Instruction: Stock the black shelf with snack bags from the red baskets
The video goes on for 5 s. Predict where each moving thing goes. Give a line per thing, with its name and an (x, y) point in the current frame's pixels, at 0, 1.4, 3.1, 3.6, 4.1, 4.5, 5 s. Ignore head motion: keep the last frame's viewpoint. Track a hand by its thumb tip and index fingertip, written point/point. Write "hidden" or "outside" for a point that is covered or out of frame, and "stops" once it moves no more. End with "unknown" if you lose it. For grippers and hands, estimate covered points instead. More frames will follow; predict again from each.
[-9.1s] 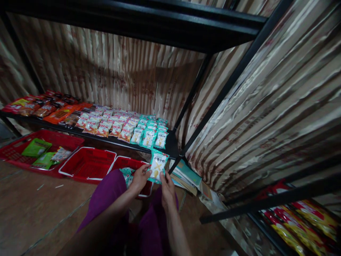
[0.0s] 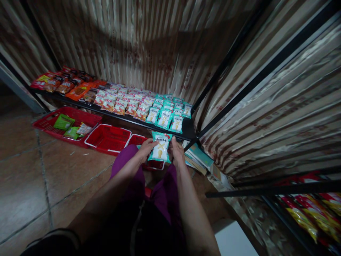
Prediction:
left hand: (161, 141)/(158, 142) (164, 142)/(162, 143) (164, 144)/(165, 140) (163, 135)/(162, 137) (167, 142)/(166, 142) (169, 146)/(168, 146) (162, 137)/(161, 141)
right hand: (173, 137)/(167, 141) (171, 147)/(169, 145) (170, 148)/(170, 144) (168, 150)/(169, 145) (175, 140)/(174, 141) (176, 140)/(176, 142) (172, 147)/(169, 147)

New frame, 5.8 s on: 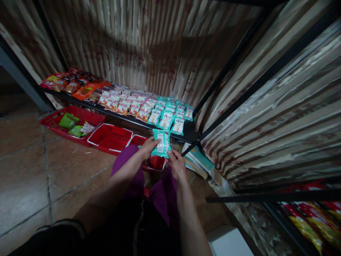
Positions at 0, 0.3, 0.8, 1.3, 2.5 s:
teal and white snack bag: (161, 143) (161, 143) (161, 143) (162, 143) (173, 147)
left hand: (163, 139)/(161, 139) (163, 140)/(162, 139) (164, 141)/(162, 138) (163, 141)/(163, 137) (169, 151)/(165, 149)
right hand: (168, 151)/(168, 148) (168, 151)/(168, 149) (169, 152)/(167, 144) (166, 151)/(167, 145) (176, 153)/(177, 150)

